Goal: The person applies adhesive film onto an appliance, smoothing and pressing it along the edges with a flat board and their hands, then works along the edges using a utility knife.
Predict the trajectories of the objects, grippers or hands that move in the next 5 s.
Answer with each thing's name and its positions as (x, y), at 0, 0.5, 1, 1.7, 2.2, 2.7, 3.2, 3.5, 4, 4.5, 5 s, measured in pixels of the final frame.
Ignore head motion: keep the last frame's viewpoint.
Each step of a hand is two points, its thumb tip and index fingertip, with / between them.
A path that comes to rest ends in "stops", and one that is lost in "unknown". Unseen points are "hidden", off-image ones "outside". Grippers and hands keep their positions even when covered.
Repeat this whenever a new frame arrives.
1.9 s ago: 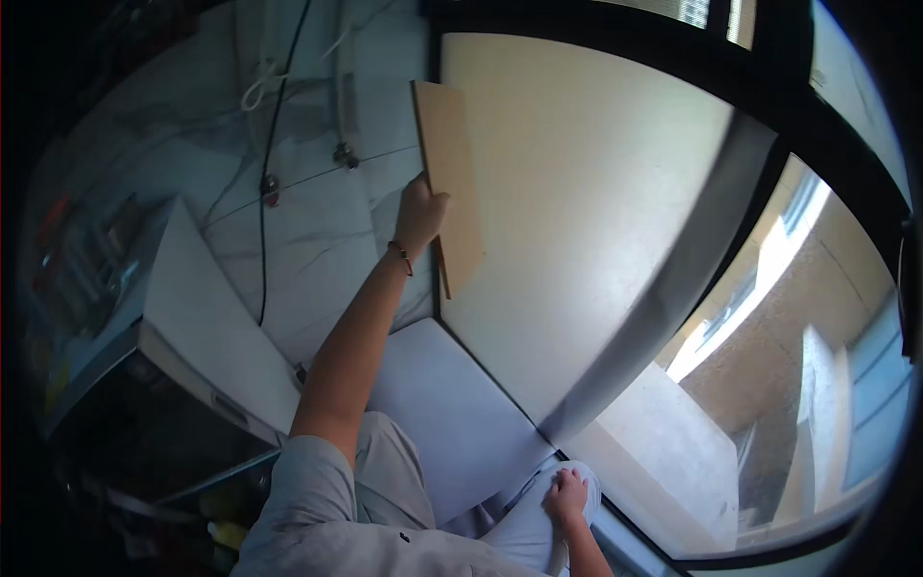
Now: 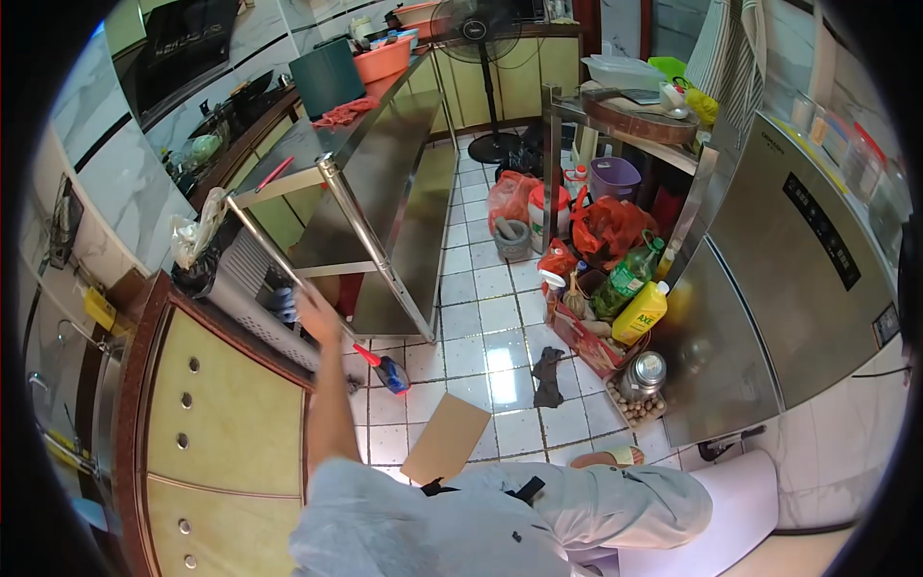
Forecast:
red utility knife: (274, 173) (270, 176) (420, 420) outside outside outside outside outside outside outside outside

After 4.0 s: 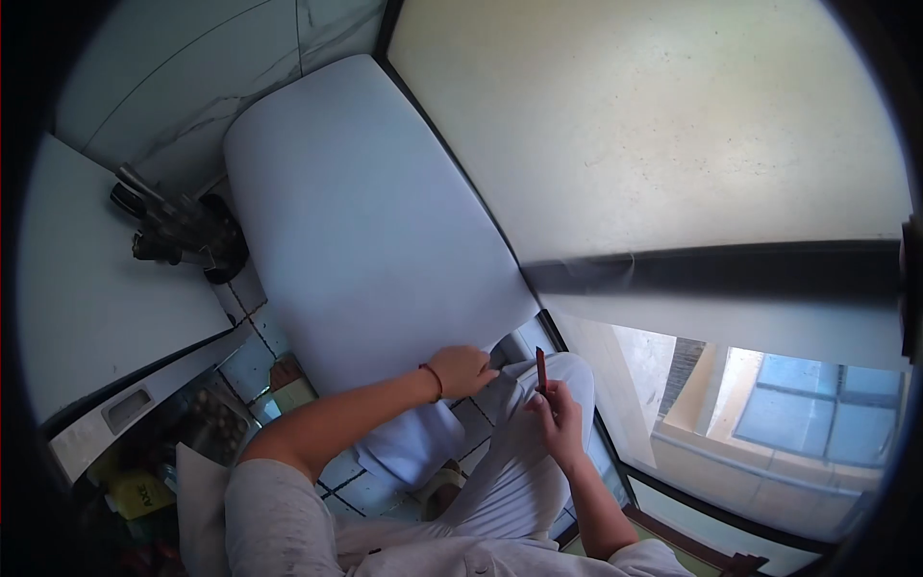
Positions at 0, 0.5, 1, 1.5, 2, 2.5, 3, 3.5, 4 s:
flat black and tan wooden board: (383, 552) (383, 552) (383, 552) (383, 552) (383, 552) (383, 552) (382, 551) (353, 529) (343, 519)
red utility knife: (542, 375) (530, 379) (477, 339) (556, 341) hidden hidden hidden (586, 399) (582, 395)
left hand: (488, 373)/(482, 362) (465, 370)/(469, 352) (452, 373)/(453, 360) (459, 414)/(458, 408) (312, 510)/(303, 486) (350, 537)/(326, 544) (382, 548)/(375, 557) (368, 521)/(358, 521) (377, 520)/(365, 517)
right hand: (538, 397)/(538, 391) (530, 399)/(532, 389) (490, 357)/(492, 346) (568, 359)/(568, 350) (572, 405)/(569, 398) (571, 391)/(571, 380) (578, 409)/(576, 396) (586, 405)/(586, 397) (585, 401)/(585, 394)

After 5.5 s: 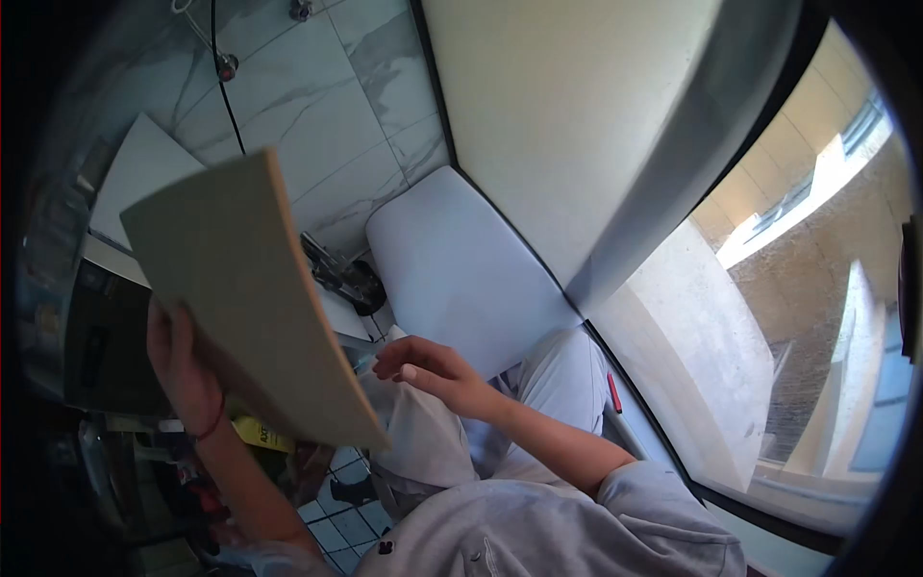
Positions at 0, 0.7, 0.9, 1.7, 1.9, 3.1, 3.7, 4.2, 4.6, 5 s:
flat black and tan wooden board: (245, 296) (426, 265) (419, 203) (469, 173) (467, 177) (433, 208) (426, 164) (439, 161) (433, 178) (446, 193)
left hand: (171, 316)/(165, 288) (403, 297)/(405, 268) (411, 230)/(403, 220) (469, 201)/(468, 207) (471, 204)/(468, 218) (432, 211)/(425, 195) (416, 182)/(409, 179) (428, 175)/(422, 173) (418, 197)/(414, 188) (430, 212)/(427, 198)
right hand: (411, 365)/(389, 356) (469, 274)/(469, 240) (483, 250)/(491, 218) (517, 321)/(516, 309) (519, 329)/(518, 318) (443, 181)/(438, 177) (518, 308)/(517, 301) (526, 318)/(526, 310) (503, 252)/(506, 241) (475, 165)/(477, 160)

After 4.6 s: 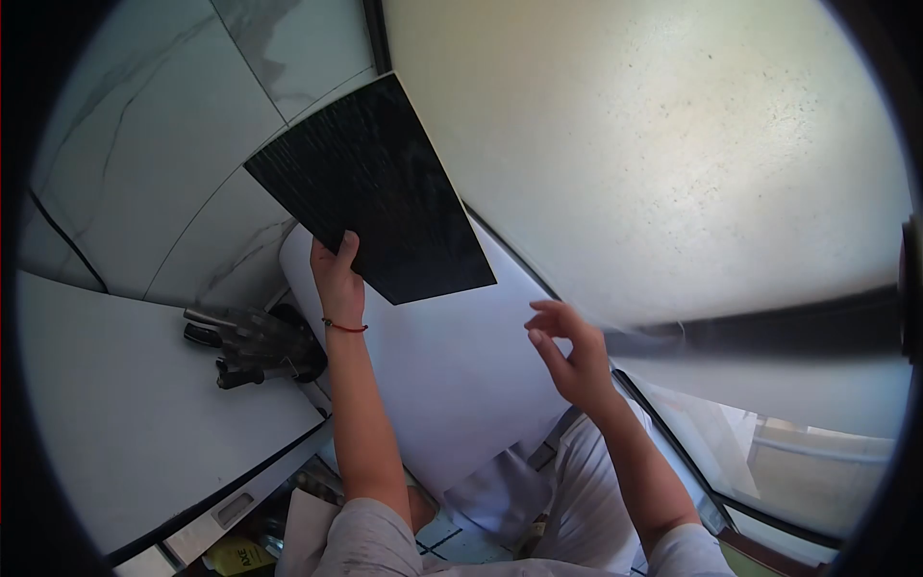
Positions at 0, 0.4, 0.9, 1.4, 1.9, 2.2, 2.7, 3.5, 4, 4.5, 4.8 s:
flat black and tan wooden board: (378, 192) (417, 238) (439, 209) (370, 202) (465, 123) (440, 151) (404, 149) (428, 163) (455, 174) (474, 197) (485, 202)
left hand: (353, 232)/(343, 209) (380, 260)/(369, 230) (391, 247)/(378, 226) (308, 235)/(327, 218) (357, 249)/(319, 222) (398, 221)/(379, 195) (398, 224)/(390, 218) (425, 222)/(411, 206) (443, 231)/(434, 213) (460, 247)/(448, 229) (467, 251)/(458, 232)
right hand: (533, 333)/(535, 309) (514, 192)/(508, 173) (566, 189)/(569, 151) (507, 282)/(506, 246) (595, 163)/(611, 157) (504, 105)/(515, 84) (444, 86)/(447, 77) (444, 125)/(441, 105) (491, 154)/(490, 133) (505, 175)/(505, 155) (527, 195)/(527, 173)

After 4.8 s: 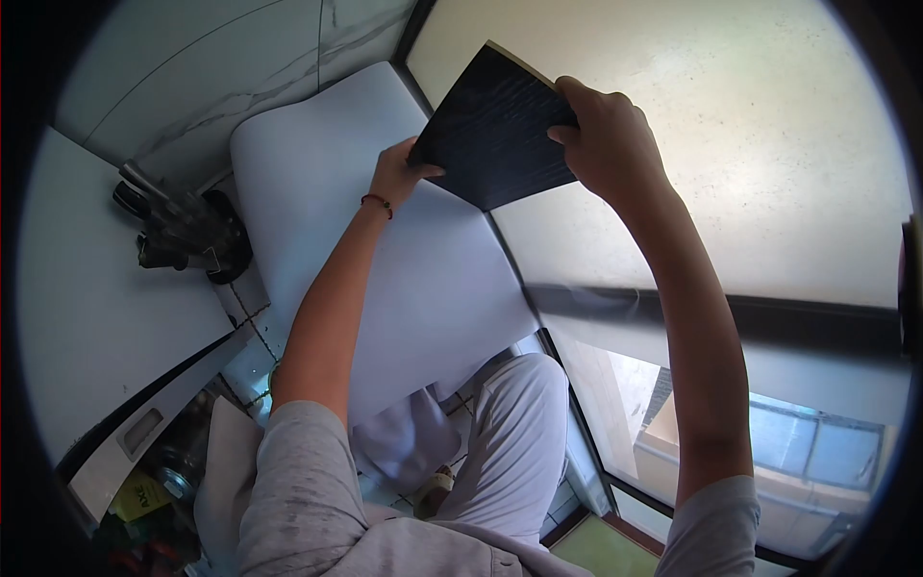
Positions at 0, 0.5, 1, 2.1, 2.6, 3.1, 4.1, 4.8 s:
flat black and tan wooden board: (493, 130) (498, 155) (509, 145) (525, 157) (525, 160) (534, 171) (602, 498) (561, 525)
left hand: (443, 174)/(438, 154) (451, 193)/(445, 173) (450, 179)/(444, 156) (458, 182)/(455, 156) (459, 186)/(455, 164) (463, 197)/(460, 176) (497, 263)/(511, 249) (500, 260)/(511, 252)
right hand: (559, 133)/(565, 115) (563, 155)/(566, 134) (574, 149)/(581, 129) (596, 166)/(602, 143) (594, 175)/(600, 153) (604, 192)/(609, 173) (652, 544)/(658, 526) (572, 566)/(567, 559)

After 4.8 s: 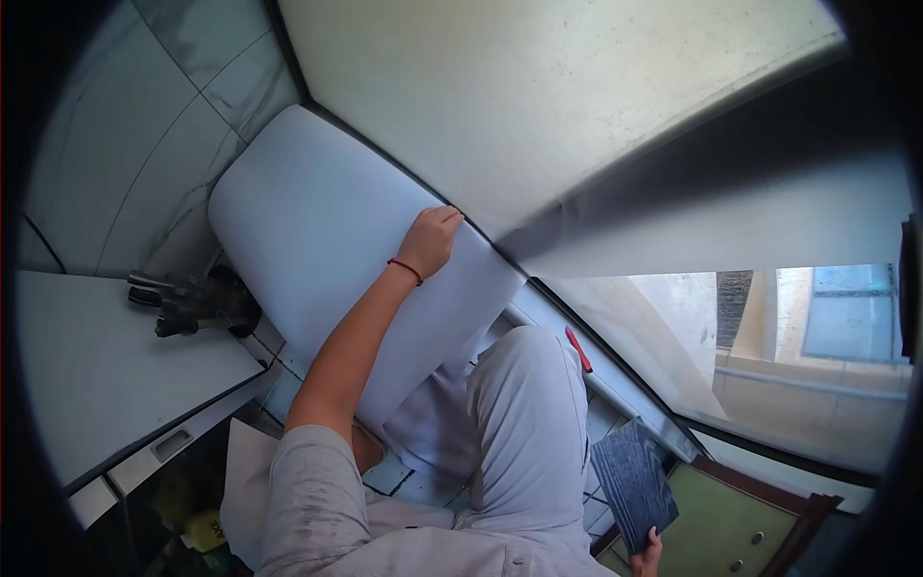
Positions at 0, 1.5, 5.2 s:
flat black and tan wooden board: (633, 485) (593, 474) hidden
right hand: (652, 529)/(646, 522) (604, 481)/(607, 478) (597, 419)/(597, 416)

